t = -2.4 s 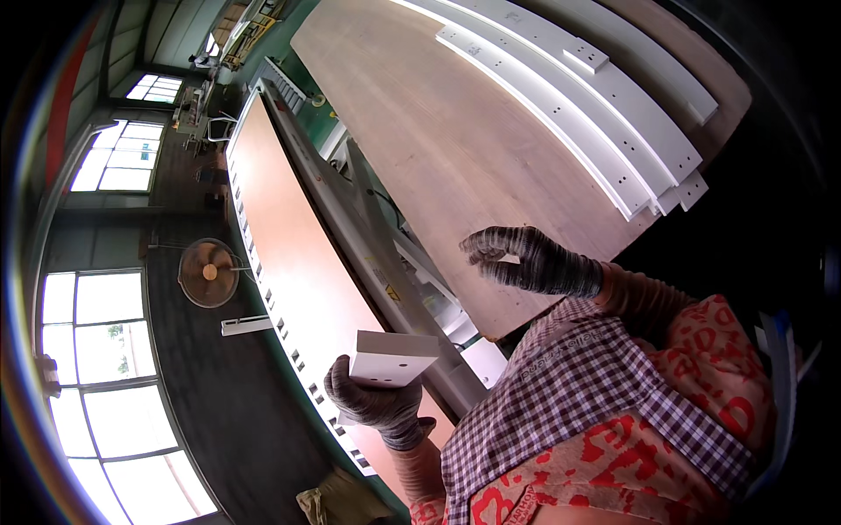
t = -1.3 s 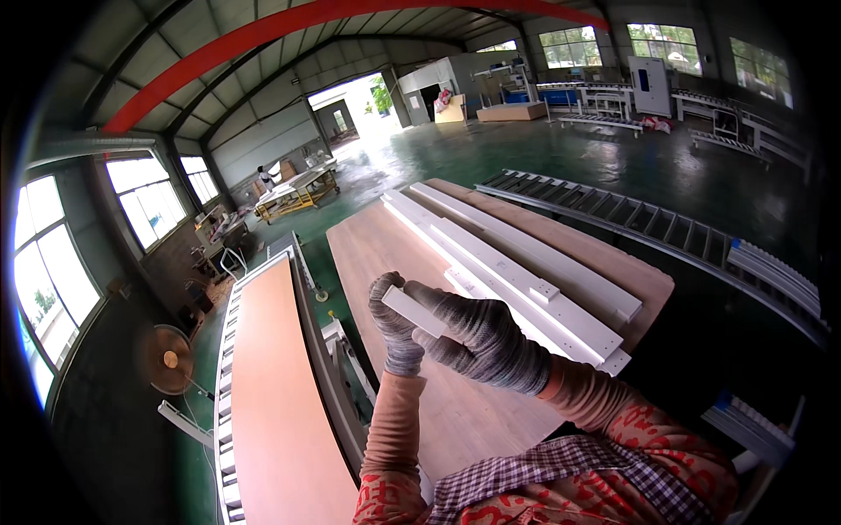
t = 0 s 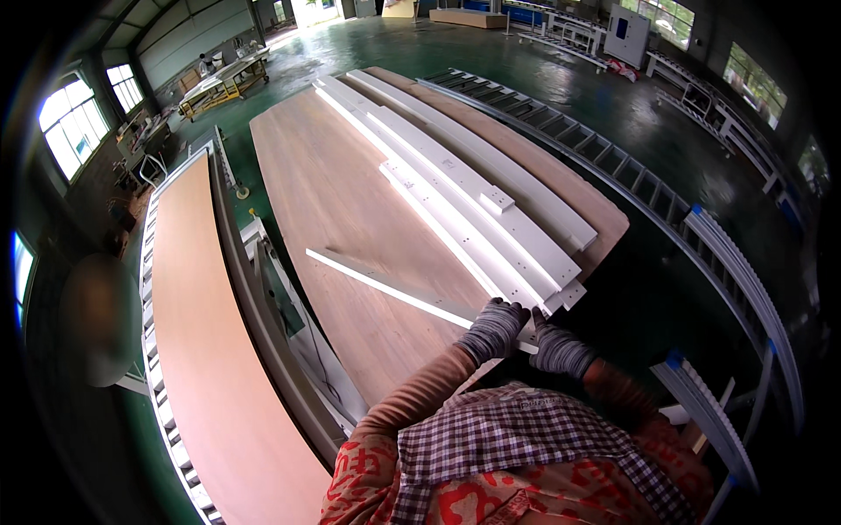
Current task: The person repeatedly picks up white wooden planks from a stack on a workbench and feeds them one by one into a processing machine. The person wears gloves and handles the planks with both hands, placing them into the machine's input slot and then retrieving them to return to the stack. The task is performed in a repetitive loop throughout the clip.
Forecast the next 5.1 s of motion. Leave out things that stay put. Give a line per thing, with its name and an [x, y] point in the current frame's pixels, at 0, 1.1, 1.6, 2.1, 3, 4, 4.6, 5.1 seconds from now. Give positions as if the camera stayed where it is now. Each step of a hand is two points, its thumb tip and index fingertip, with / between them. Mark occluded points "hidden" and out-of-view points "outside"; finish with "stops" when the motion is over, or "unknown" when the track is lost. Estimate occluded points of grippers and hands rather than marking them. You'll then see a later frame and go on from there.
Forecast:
white plank with drilled holes: [414, 301] [459, 230] [436, 222] [440, 231] stops
plain white plank: hidden hidden outside outside [294, 473] [366, 292] [541, 192] [524, 206]
left hand: [511, 341]/[521, 318] [399, 427]/[385, 418] [369, 451]/[358, 448] outside [321, 488]/[321, 477] [378, 324]/[373, 287] [378, 366]/[364, 341] [377, 380]/[368, 360]
right hand: [531, 360]/[541, 316] [514, 323]/[525, 291] [504, 286]/[499, 269] [413, 306]/[401, 291] [355, 396]/[320, 381] [498, 358]/[493, 322] [588, 284]/[597, 261] [567, 274]/[572, 252]

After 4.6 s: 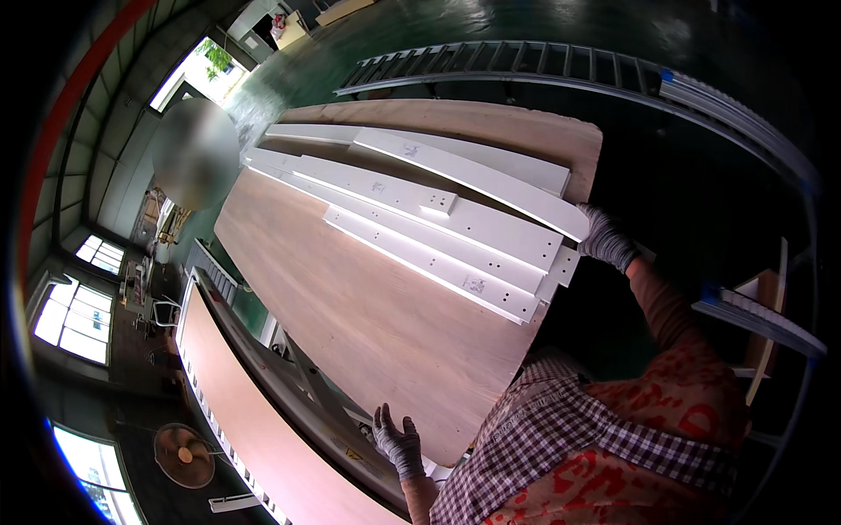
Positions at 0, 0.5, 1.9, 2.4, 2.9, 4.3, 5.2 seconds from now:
plain white plank: [473, 173] [467, 195] hidden hidden hidden hidden hidden
plain white plank: hidden hidden hidden hidden outside [406, 466] [469, 169]
left hand: [407, 420]/[384, 406] [411, 433]/[394, 421] outside outside outside [434, 441]/[435, 422] [445, 370]/[442, 358]
right hand: [580, 241]/[580, 208] [555, 236]/[550, 206] [387, 334]/[378, 334] [358, 452]/[356, 454] [375, 460]/[375, 463] [469, 416]/[434, 400] [579, 236]/[584, 206]

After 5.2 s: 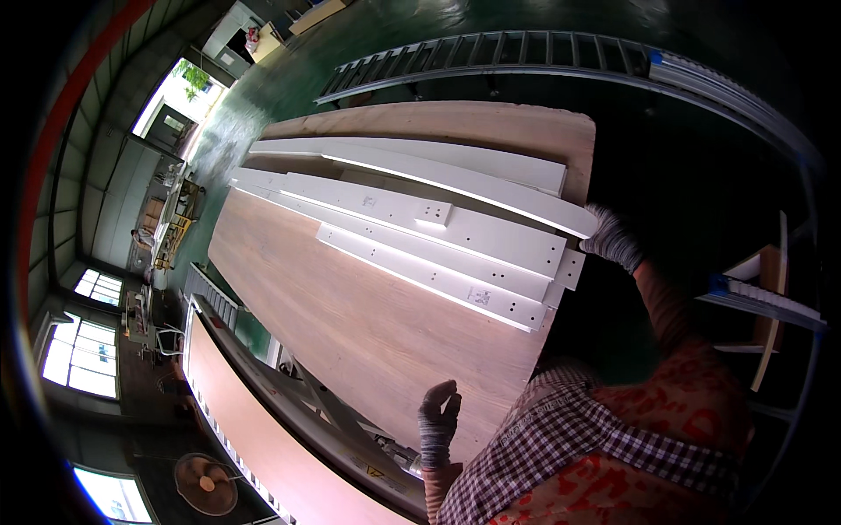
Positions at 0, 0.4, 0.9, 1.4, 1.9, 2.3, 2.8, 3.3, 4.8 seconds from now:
plain white plank: [460, 182] [456, 205] [438, 196] [420, 192] hidden hidden hidden hidden hidden
left hand: [456, 395]/[452, 384] [466, 413]/[462, 405] [467, 424]/[461, 417] [468, 435]/[462, 428] [435, 507]/[427, 504] outside outside outside outside
right hand: [584, 242]/[586, 209] [571, 245]/[570, 214] [528, 224]/[523, 199] [524, 204]/[523, 188] [445, 411]/[438, 411] [436, 455]/[432, 458] [434, 498]/[432, 500] [442, 498]/[438, 498] [449, 501]/[445, 499]

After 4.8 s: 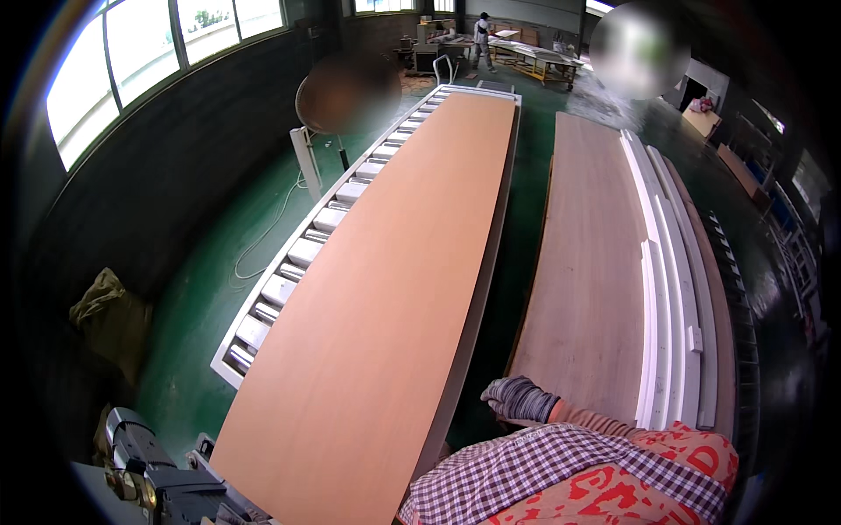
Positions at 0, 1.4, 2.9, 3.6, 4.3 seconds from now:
white plank with drilled holes: hidden outside [443, 377] [665, 330] [674, 331]
left hand: [250, 516]/[219, 516] [236, 516]/[197, 516] [581, 425]/[586, 408] [565, 422]/[573, 398] [554, 426]/[556, 405]
right hand: [493, 401]/[488, 395] [497, 398]/[492, 392] [586, 434]/[599, 392] [624, 439]/[638, 434] [650, 417]/[668, 410]

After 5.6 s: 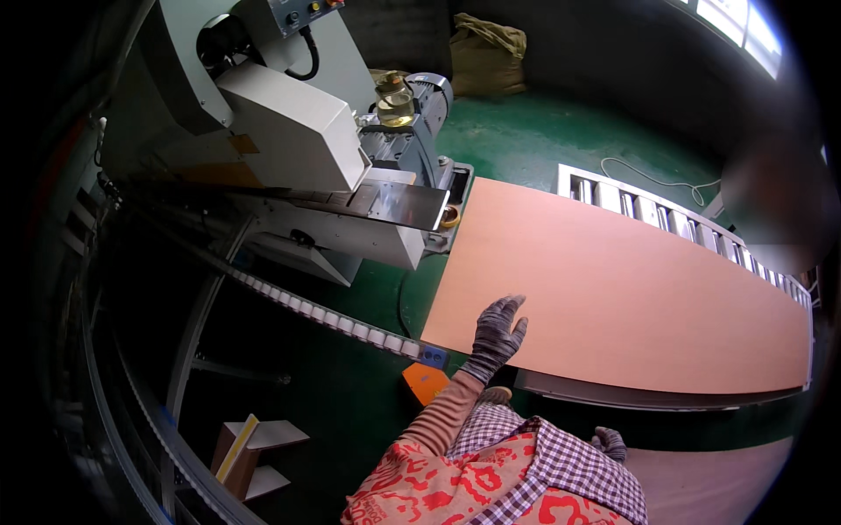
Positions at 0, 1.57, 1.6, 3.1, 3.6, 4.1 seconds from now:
plain white plank: hidden [389, 181] [388, 183] [614, 385] [613, 460] hidden
left hand: [523, 318]/[520, 297] [433, 221]/[417, 179] [437, 220]/[421, 178] [602, 489]/[608, 487] [641, 435]/[638, 443] outside
right hand: [594, 440]/[599, 433] [562, 425]/[564, 420] [560, 428]/[562, 422] outside/[559, 520] outside outside

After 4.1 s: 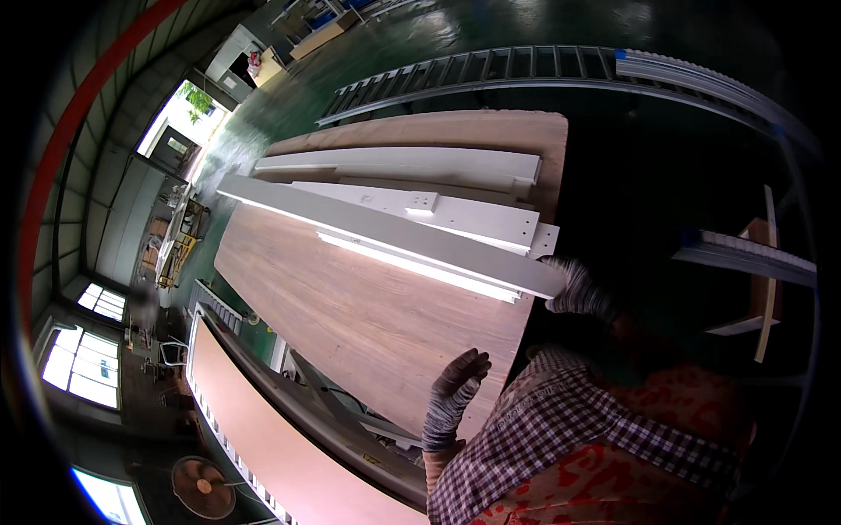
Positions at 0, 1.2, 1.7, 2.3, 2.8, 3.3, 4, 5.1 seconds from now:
plain white plank: [388, 232] [420, 187] [428, 196] [438, 195] [453, 181] [465, 192] [435, 185] hidden
left hand: [478, 381]/[473, 351] [493, 366]/[489, 356] [477, 381]/[473, 372] [466, 380]/[465, 371] [464, 380]/[463, 371] [467, 377]/[468, 369] [469, 402]/[466, 395] outside
right hand: [550, 301]/[537, 268] [509, 203]/[503, 191] [506, 214]/[505, 218] [538, 217]/[538, 212] [521, 182]/[519, 181] [549, 205]/[549, 201] [505, 194]/[512, 190] [379, 325]/[364, 323]

